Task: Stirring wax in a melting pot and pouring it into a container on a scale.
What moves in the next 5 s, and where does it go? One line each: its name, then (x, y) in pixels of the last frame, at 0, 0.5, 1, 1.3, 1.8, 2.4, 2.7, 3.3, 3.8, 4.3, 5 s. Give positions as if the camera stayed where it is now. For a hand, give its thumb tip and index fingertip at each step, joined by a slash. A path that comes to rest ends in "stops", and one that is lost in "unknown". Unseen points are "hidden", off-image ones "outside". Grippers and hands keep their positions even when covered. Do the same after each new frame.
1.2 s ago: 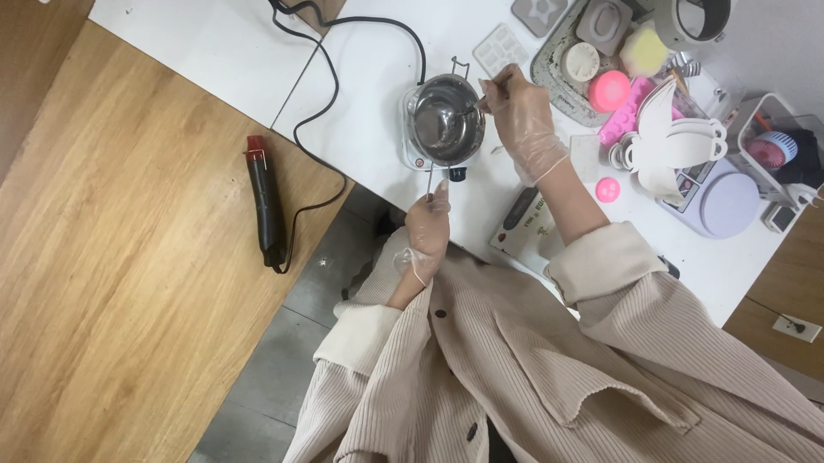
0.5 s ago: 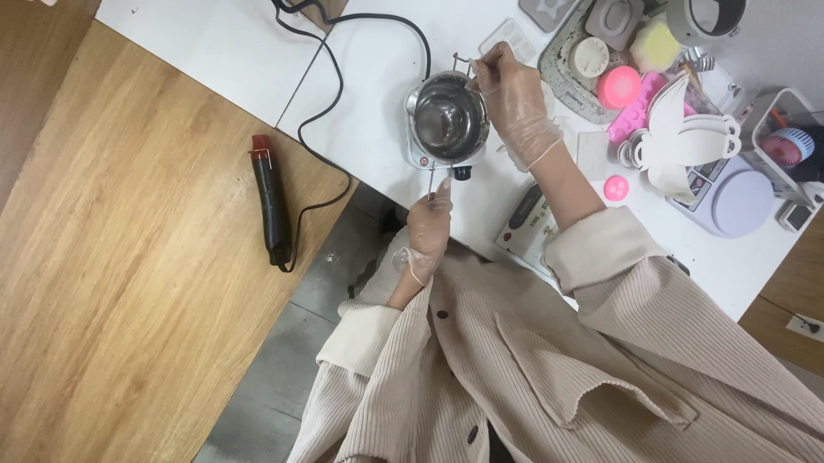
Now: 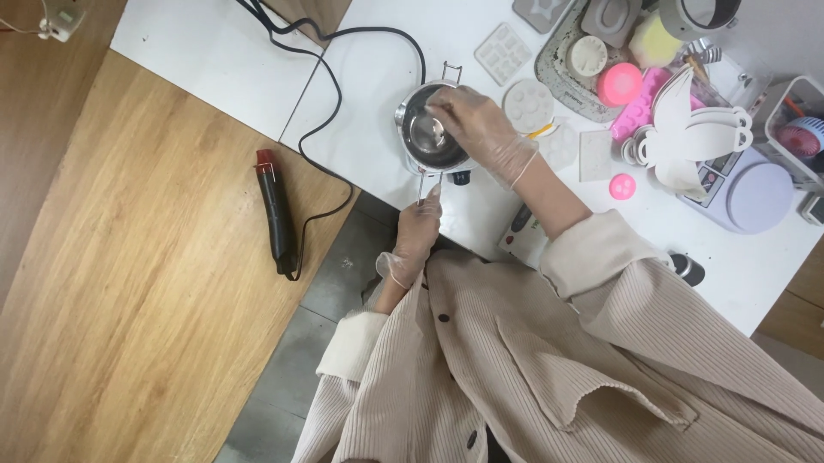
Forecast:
metal stirring spoon: (438, 123) (481, 117) (482, 118) (498, 122) (502, 129) (500, 130) (497, 135) (489, 137) (480, 134) (473, 144) (485, 124)
left hand: (438, 189)/(442, 214) (440, 189)/(441, 216) (430, 181)/(448, 215) (427, 180)/(447, 213) (428, 178)/(446, 209) (427, 176)/(445, 208) (424, 177)/(440, 207) (425, 172)/(438, 205) (423, 172)/(438, 205) (424, 173)/(441, 205) (434, 174)/(453, 207)
right hand: (430, 112)/(434, 105) (499, 104)/(494, 105) (496, 105)/(488, 115) (514, 114)/(507, 121) (529, 137)/(520, 129) (522, 146)/(518, 139) (515, 152)/(505, 139) (508, 162)/(495, 143) (497, 157)/(492, 147) (484, 158)/(483, 153) (493, 124)/(498, 120)

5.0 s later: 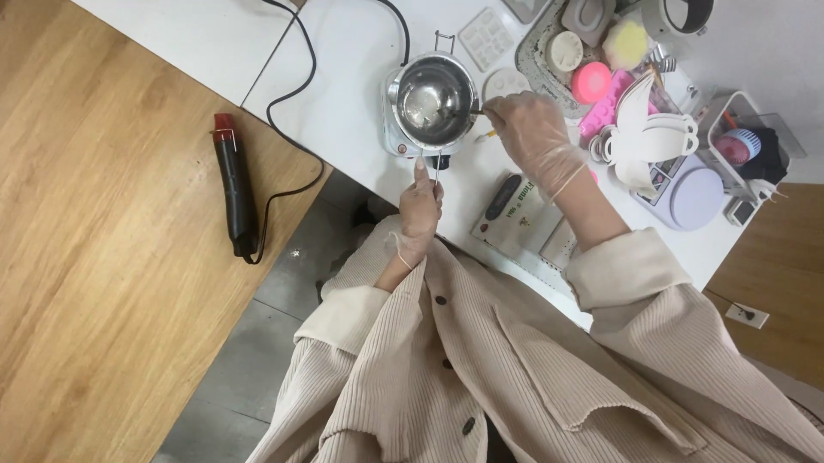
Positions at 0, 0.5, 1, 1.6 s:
metal stirring spoon: (479, 112) (469, 129) (467, 130) (476, 118)
right hand: (488, 113)/(491, 109) (485, 130)/(486, 130) (482, 129)/(486, 128) (485, 130)/(482, 124)

